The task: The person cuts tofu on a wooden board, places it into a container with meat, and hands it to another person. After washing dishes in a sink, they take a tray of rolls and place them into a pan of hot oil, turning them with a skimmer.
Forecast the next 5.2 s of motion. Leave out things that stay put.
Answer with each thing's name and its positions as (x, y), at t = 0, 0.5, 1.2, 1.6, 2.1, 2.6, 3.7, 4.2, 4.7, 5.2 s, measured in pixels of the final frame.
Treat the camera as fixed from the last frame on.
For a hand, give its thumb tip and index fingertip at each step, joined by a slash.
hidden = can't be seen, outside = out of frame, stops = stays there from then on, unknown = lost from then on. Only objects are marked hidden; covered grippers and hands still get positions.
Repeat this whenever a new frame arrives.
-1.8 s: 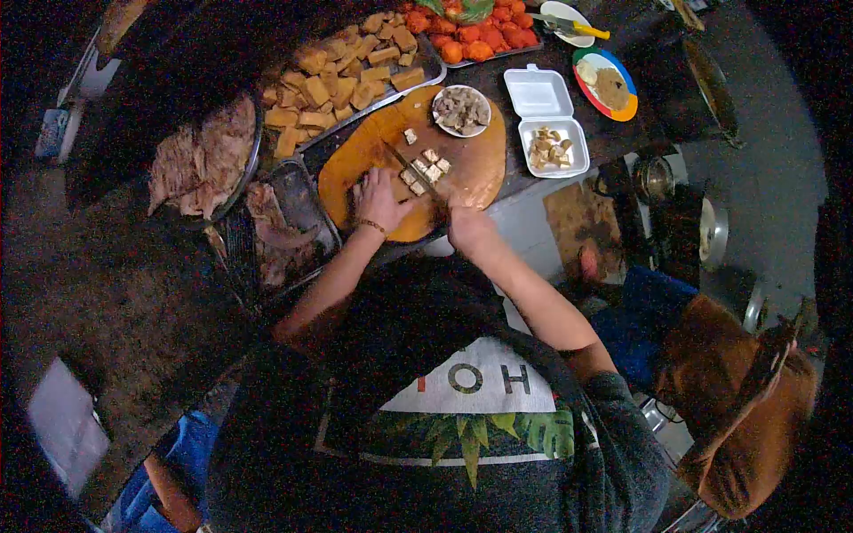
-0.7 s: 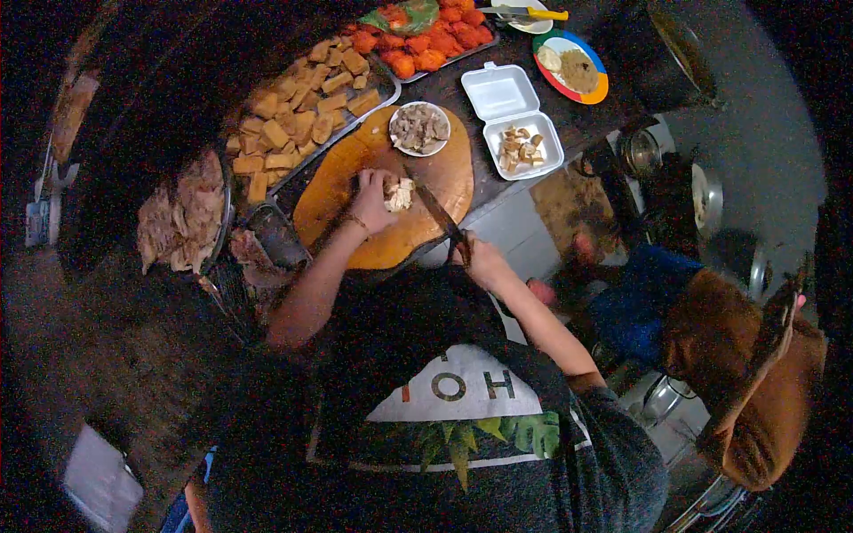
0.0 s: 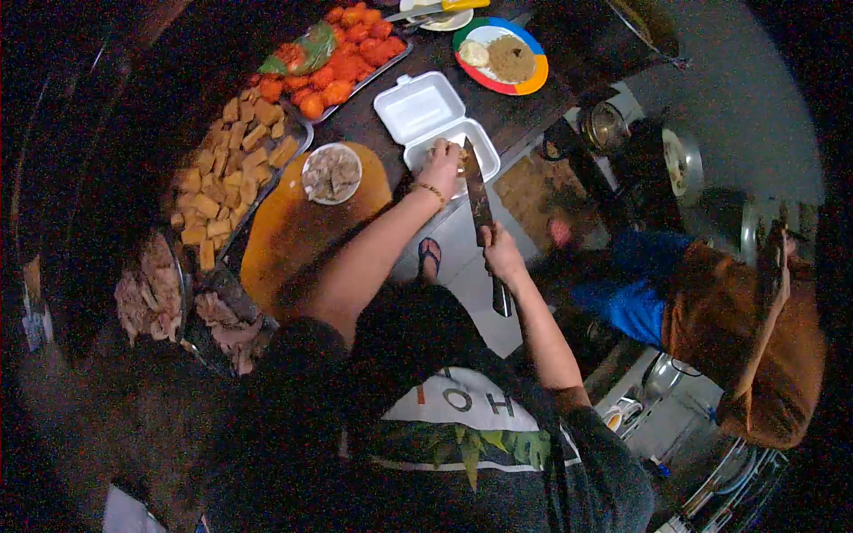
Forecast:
large kitchen knife: (482, 217) (514, 214) (409, 240) (339, 263) (339, 244) (383, 206) (345, 232) (339, 235) (340, 244) (398, 247)
piece of fried tofu: hidden hidden (291, 233) (303, 259) (318, 245) (315, 246) (319, 241) (320, 240) (321, 239) (329, 235)
left hand: (456, 176)/(456, 144) (375, 177)/(364, 156) (287, 244)/(283, 217) (292, 264)/(279, 248) (312, 245)/(298, 236) (306, 259)/(296, 227) (329, 256)/(303, 231) (326, 258)/(301, 237) (324, 258)/(301, 239) (327, 250)/(309, 215)
right hand: (486, 225)/(489, 228) (519, 229)/(521, 223) (413, 266)/(424, 256) (376, 288)/(366, 265) (367, 259)/(366, 243) (399, 247)/(407, 238) (377, 259)/(377, 245) (369, 264)/(369, 246) (368, 270)/(368, 252) (419, 274)/(428, 265)

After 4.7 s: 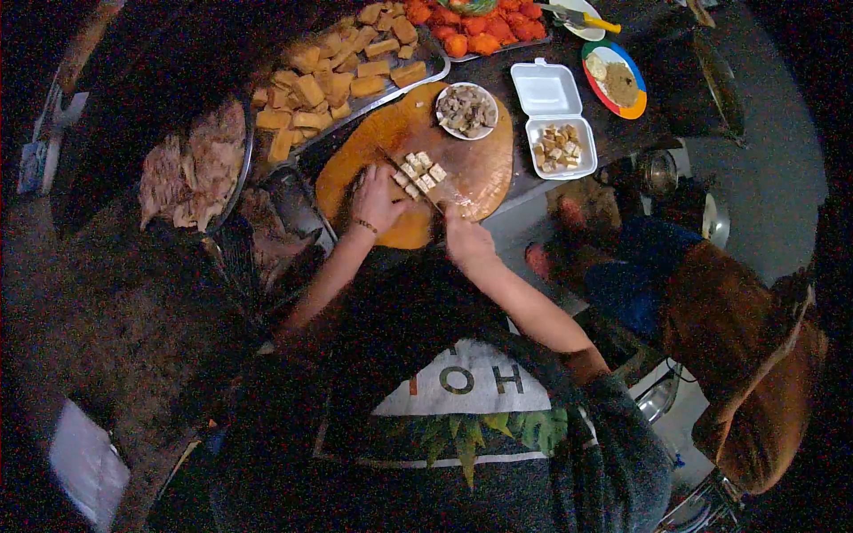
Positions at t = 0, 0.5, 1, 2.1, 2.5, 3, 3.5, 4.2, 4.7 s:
large kitchen knife: (422, 192) (484, 211) (530, 221) (558, 208) (431, 203) (425, 192) stops
small white bowl of chopped meat: (467, 111) (467, 111) (467, 111) (467, 111) (467, 111) (474, 128) (560, 143) (585, 152) (581, 151)
piece of fried tofu: (418, 175) (425, 175) (514, 165) (587, 150) hidden hidden hidden hidden hidden
left hand: (408, 197)/(392, 169) (411, 192)/(409, 149) (502, 179)/(506, 141) (536, 163)/(539, 143) (397, 143)/(392, 126) (495, 131)/(485, 102) (574, 150)/(578, 134) (579, 172)/(581, 161) (581, 207)/(583, 203)
right hand: (454, 222)/(454, 206) (505, 240)/(513, 234) (546, 226)/(546, 222) (580, 229)/(585, 223) (453, 201)/(446, 184) (492, 122)/(491, 114) (574, 155)/(577, 149) (603, 164)/(607, 167) (601, 161)/(604, 163)

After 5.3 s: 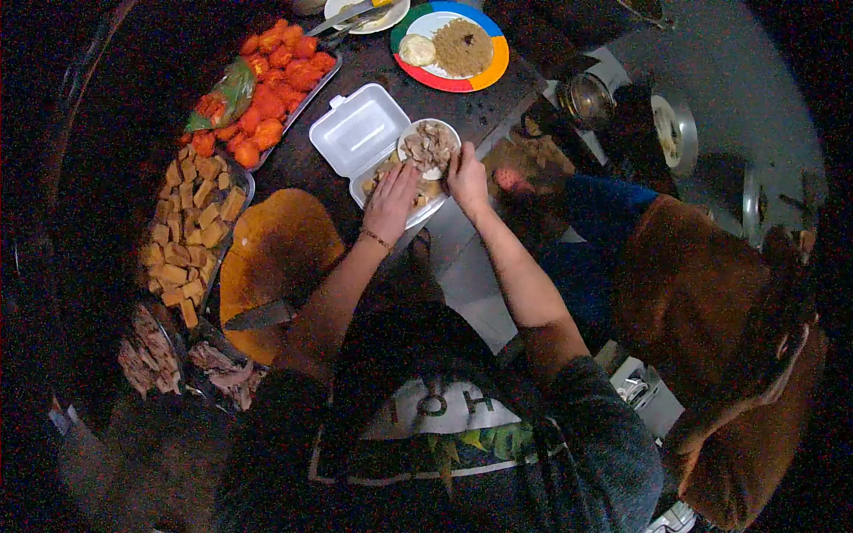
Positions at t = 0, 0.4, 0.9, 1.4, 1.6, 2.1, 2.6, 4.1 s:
small white bowl of chopped meat: (429, 148) (431, 146) (436, 138) (438, 137) (444, 135) (460, 149) (430, 148) (424, 156)
left hand: (410, 188)/(417, 170) (425, 158)/(419, 137) (419, 178)/(417, 159) unknown
right hand: (454, 149)/(462, 151) (454, 151)/(460, 152) (463, 142)/(469, 143) (463, 142)/(469, 141) (468, 141)/(475, 137) (483, 157)/(486, 159) (452, 154)/(460, 153) (450, 159)/(457, 154)

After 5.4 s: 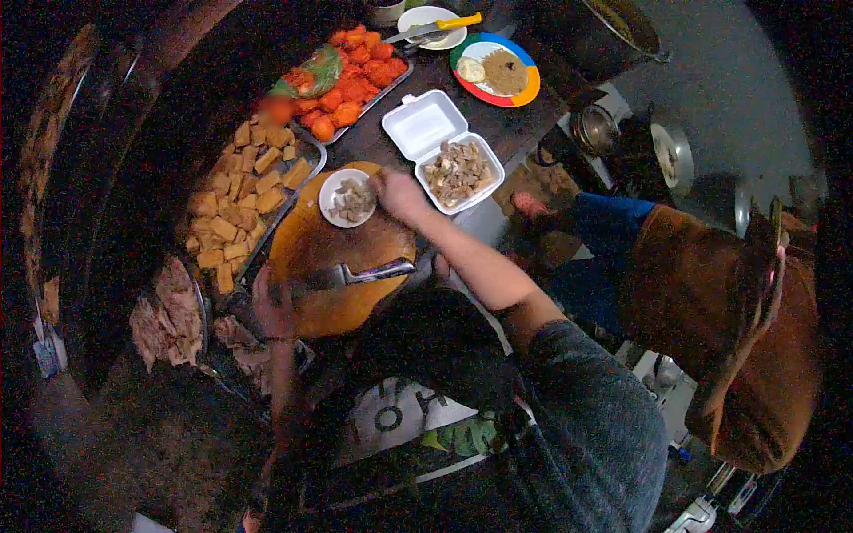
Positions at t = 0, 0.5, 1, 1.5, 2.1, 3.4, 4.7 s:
white foam clamshell container: (448, 157) (448, 157) (441, 157) (453, 173) (449, 179) (451, 160) (448, 138)
left hand: (280, 278)/(269, 263) (265, 287)/(245, 275) (306, 248)/(280, 233) (290, 266)/(267, 250) (285, 270)/(266, 250) (428, 127)/(420, 114) (442, 116)/(419, 90)
right hand: (377, 176)/(381, 173) (456, 159)/(452, 153) (425, 88)/(425, 79) (466, 159)/(449, 140) (472, 186)/(439, 157) (469, 172)/(448, 147) (459, 157)/(467, 163)

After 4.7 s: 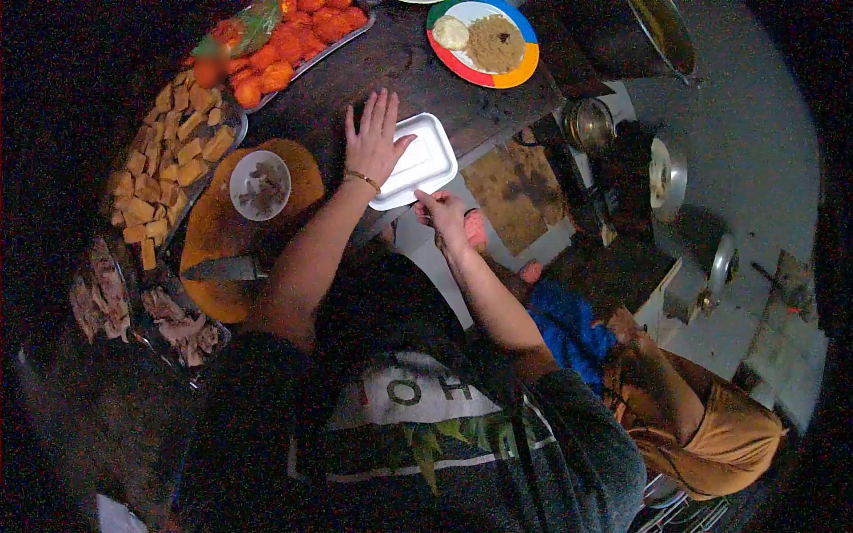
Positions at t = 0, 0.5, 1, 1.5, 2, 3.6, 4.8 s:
white foam clamshell container: (412, 163) (416, 185) (412, 182) (161, 419) outside hidden hidden
left hand: (413, 134)/(394, 94) (424, 175)/(385, 134) (418, 209)/(354, 170) (248, 440)/(222, 451) (338, 481)/(336, 487) (481, 502)/(489, 494) (547, 490)/(551, 485)
right hand: (419, 188)/(427, 197) (440, 189)/(428, 182) (465, 168)/(449, 164) (158, 433)/(152, 389) outside (444, 508)/(443, 503) (563, 506)/(566, 504)

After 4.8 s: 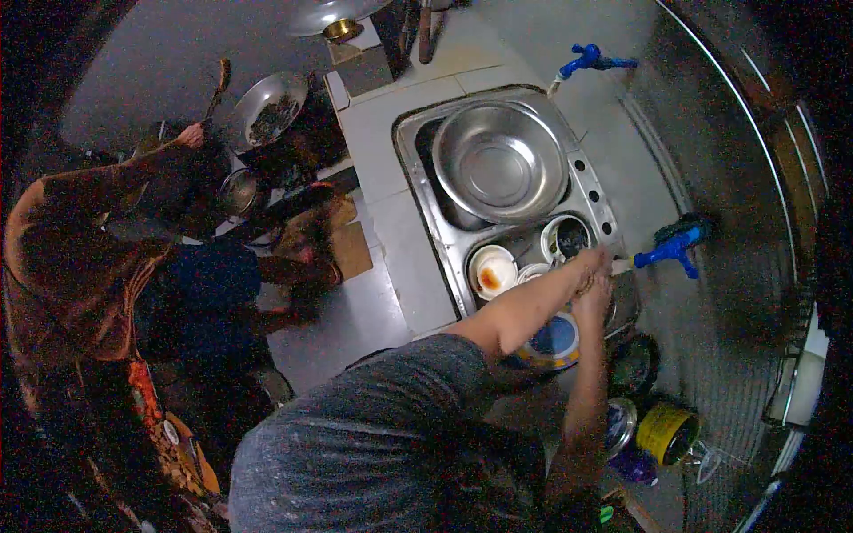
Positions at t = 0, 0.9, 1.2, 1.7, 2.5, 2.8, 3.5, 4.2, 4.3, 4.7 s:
metal tray of white rolls: hidden hidden hidden hidden hidden (48, 217) (48, 217) (44, 217) (44, 218) (41, 233)
left hand: (606, 268)/(607, 257) (599, 253)/(601, 253) (594, 251)/(597, 252) (600, 266)/(594, 263) (350, 244)/(353, 237) (267, 312)/(268, 312) (251, 387)/(253, 388) (257, 392)/(260, 395) (252, 384)/(255, 388) (115, 306)/(116, 302)
right hand: (581, 268)/(592, 256) (605, 252)/(591, 241) (591, 260)/(586, 252) (580, 263)/(583, 261) (508, 250)/(520, 242) (420, 234)/(428, 227) (188, 277)/(192, 271) (38, 223)/(40, 223) (40, 222)/(40, 222) (46, 231)/(47, 221)

